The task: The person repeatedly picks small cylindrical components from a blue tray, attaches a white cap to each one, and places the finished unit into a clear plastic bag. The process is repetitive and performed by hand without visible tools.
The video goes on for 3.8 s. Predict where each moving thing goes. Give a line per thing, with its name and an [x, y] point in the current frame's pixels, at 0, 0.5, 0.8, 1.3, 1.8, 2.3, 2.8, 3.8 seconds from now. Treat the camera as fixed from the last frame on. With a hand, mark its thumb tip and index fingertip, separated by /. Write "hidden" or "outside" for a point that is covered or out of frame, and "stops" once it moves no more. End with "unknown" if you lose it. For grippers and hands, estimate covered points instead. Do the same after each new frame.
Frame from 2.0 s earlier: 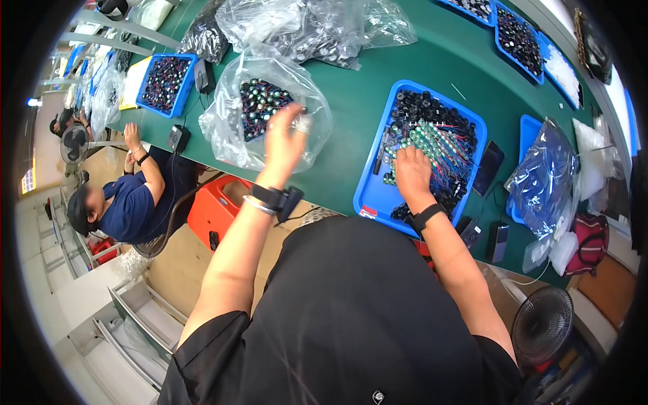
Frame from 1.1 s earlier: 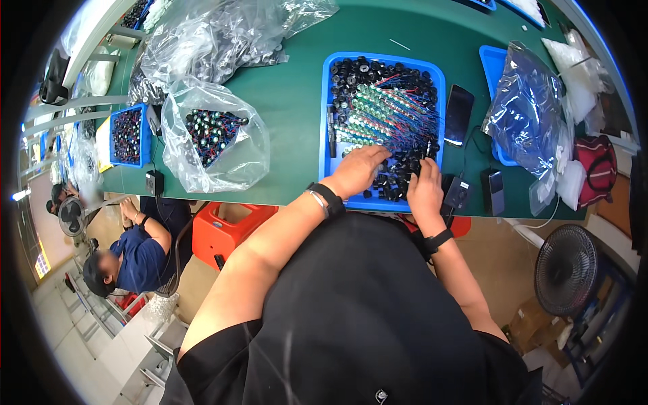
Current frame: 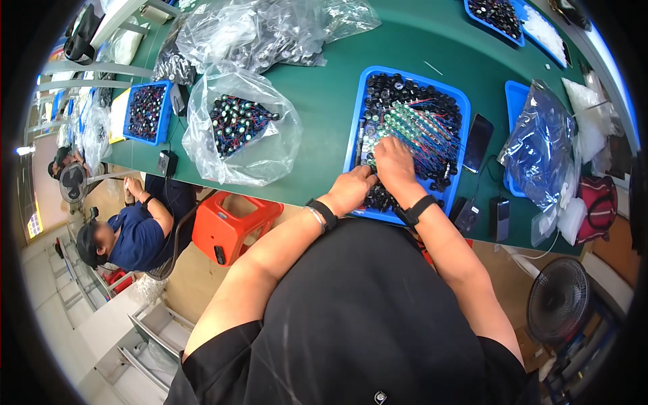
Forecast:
small round green circuit board: hidden hidden hidden [401, 179] [394, 184] [388, 178] [390, 178] [326, 174]
black cylindrical cap: hidden hidden hidden hidden [368, 171] [381, 175] [384, 175] [326, 174]
left hand: [367, 188]/[374, 181] [375, 168]/[376, 165] [379, 169]/[382, 165] [367, 186]/[374, 177] [378, 181]/[376, 174] [380, 186]/[385, 170] [384, 186]/[385, 168] [326, 172]/[327, 170]
right hand: [380, 156]/[380, 150] [423, 147]/[425, 149] [410, 157]/[419, 141] [406, 175]/[399, 177] [399, 183]/[394, 176] [393, 180]/[391, 176] [390, 177]/[391, 170] [362, 142]/[370, 134]

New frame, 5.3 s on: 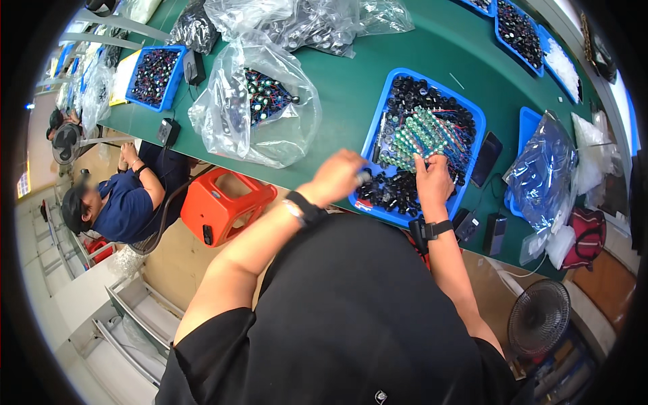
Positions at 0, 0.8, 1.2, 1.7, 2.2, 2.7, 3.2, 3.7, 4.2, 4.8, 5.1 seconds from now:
slim metal pressing tool: [379, 145] [379, 145] [379, 145] [379, 145] [379, 145] [379, 145] [373, 150] [340, 157] [342, 156] [346, 159] [386, 135]
strip of green wired circuit boards: [417, 155] [401, 168] [401, 167] [401, 171] [396, 175] [410, 169] [389, 140] [364, 166] [376, 159] [391, 150] [398, 145]
black cylindrical cap: hidden [383, 160] [387, 158] [390, 161] [366, 153] [346, 146] [346, 153] stops
left hand: [364, 177]/[366, 164] [383, 170]/[386, 157] [390, 171]/[392, 153] [389, 163]/[392, 154] [387, 169]/[397, 163] [346, 147]/[345, 140] [337, 156]/[337, 141] [341, 164]/[343, 148] [342, 164]/[344, 150] stops
right hand: [417, 159]/[433, 162] [416, 179]/[413, 171] [416, 175]/[415, 170] [408, 180]/[407, 172] [393, 180]/[389, 178] [400, 170]/[402, 162] [378, 140]/[387, 135] [360, 166]/[361, 158] [360, 168]/[362, 161] [362, 172]/[362, 161] [398, 149]/[403, 139]

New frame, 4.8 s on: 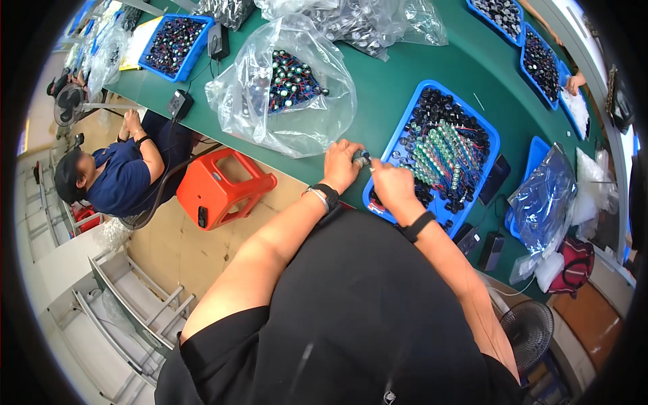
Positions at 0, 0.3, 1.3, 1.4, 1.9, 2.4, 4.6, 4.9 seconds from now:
slim metal pressing tool: [371, 161] [412, 143] [415, 147] stops
strip of green wired circuit boards: [410, 158] [417, 154] [403, 168] [404, 167] [405, 166] [426, 184] [419, 175] [412, 164]
black cylindrical cap: [366, 155] [368, 154] [390, 170] [390, 169] [384, 165] hidden hidden hidden
black cylindrical cap: hidden hidden hidden hidden hidden hidden [361, 145] [360, 158]
left hand: [359, 161]/[361, 149] [365, 165]/[365, 149] [385, 180]/[389, 166] [386, 180]/[390, 165] [382, 175]/[383, 160] [383, 187]/[396, 176] [363, 147]/[366, 137] [362, 160]/[363, 151]
right hand: [378, 175]/[379, 165] [418, 158]/[423, 148] [393, 172]/[388, 172] [393, 171]/[388, 171] [400, 170]/[393, 164] [428, 183]/[425, 176] [418, 178]/[417, 173] [404, 166]/[412, 155]

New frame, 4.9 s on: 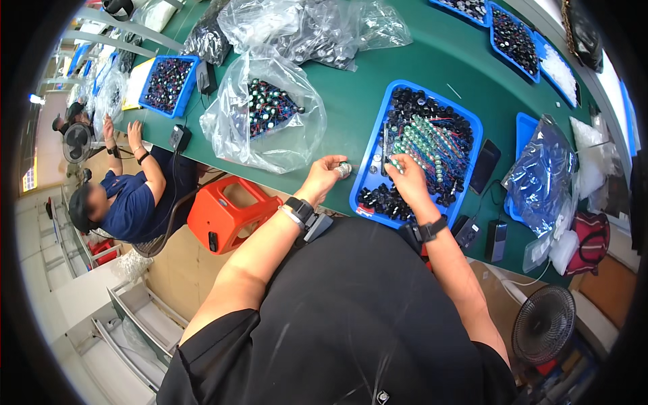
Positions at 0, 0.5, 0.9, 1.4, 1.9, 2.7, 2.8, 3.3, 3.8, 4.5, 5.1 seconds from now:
slim metal pressing tool: [385, 148] [381, 144] [348, 165] [343, 160] [362, 149] [390, 132] stops
strip of green wired circuit boards: [396, 164] [393, 151] hidden hidden hidden [413, 177] [412, 181] [400, 173] [397, 172] [393, 179] [389, 185]
left hand: [346, 167]/[347, 159] [347, 174]/[350, 159] [346, 172]/[347, 158] [346, 172]/[347, 158] [346, 170]/[346, 161] [376, 184]/[379, 172] [379, 189]/[385, 181] [382, 173]/[385, 169] [383, 180]/[388, 167] [381, 186]/[389, 171] [381, 178]/[382, 175]
right hand: [388, 167]/[395, 156] [388, 156]/[391, 149] [362, 173]/[363, 166] [360, 168]/[358, 165] [347, 165]/[347, 163] [403, 173]/[407, 170] [404, 178]/[407, 175] [406, 176]/[399, 170] [400, 174]/[395, 171] [394, 180]/[393, 177] [386, 186]/[382, 184]

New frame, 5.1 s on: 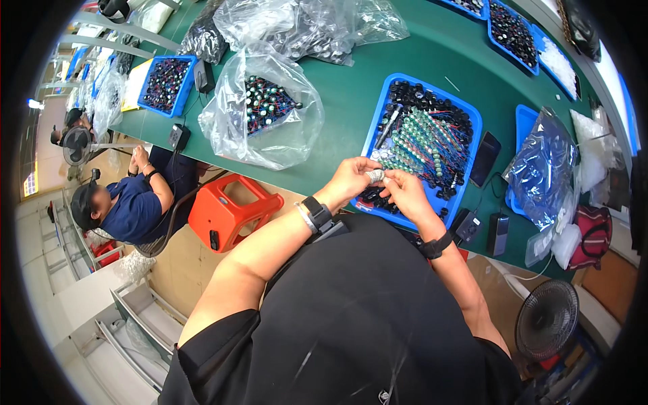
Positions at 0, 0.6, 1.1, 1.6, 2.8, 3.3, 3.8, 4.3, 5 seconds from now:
slim metal pressing tool: [389, 126] [389, 126] [391, 120] [355, 162] hidden [390, 123] stops
strip of green wired circuit boards: [388, 179] [401, 166] [390, 132] hidden hidden [400, 142] [383, 160] [392, 152] [404, 168]
black cylindrical cap: [380, 174] [354, 164] [350, 158] [350, 156] [349, 158] [354, 157] [371, 165] [299, 113] hidden
left hand: [380, 172]/[381, 168] [355, 163]/[356, 159] [341, 164]/[343, 151] [342, 167]/[347, 150] [345, 164]/[348, 153] [354, 168]/[354, 153] [365, 177]/[371, 159] [310, 130]/[293, 114] [368, 181]/[372, 176]
right hand: [385, 180]/[381, 178] [397, 168]/[397, 163] [382, 133]/[393, 126] [363, 169]/[367, 163] [347, 174]/[346, 171] [394, 147]/[404, 137] [376, 166]/[371, 164] [396, 151]/[390, 152] [407, 172]/[400, 168]

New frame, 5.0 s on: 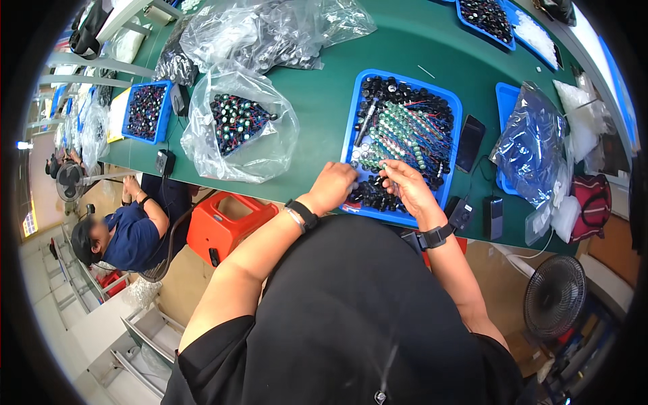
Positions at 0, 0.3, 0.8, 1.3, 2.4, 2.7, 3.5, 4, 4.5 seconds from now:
strip of green wired circuit boards: [386, 165] [381, 165] [378, 160] [375, 161] [369, 169] [389, 161] [391, 170] [381, 168] [373, 171]
black cylindrical cap: hidden [365, 165] [364, 155] [367, 159] [362, 162] [280, 130] hidden hidden hidden
left hand: [352, 182]/[355, 177] [361, 169]/[366, 159] [362, 167]/[366, 152] [363, 169]/[367, 153] [359, 163]/[359, 154] [284, 128]/[280, 121] [349, 178]/[353, 172] [363, 179]/[367, 165] [366, 179]/[363, 163]
right hand: [389, 168]/[382, 165] [386, 166]/[381, 162] [381, 163]/[378, 159] [376, 162]/[375, 159] [368, 169]/[365, 168] [389, 165]/[386, 162] [394, 171]/[389, 168] [386, 171]/[380, 166] [375, 172]/[373, 168]

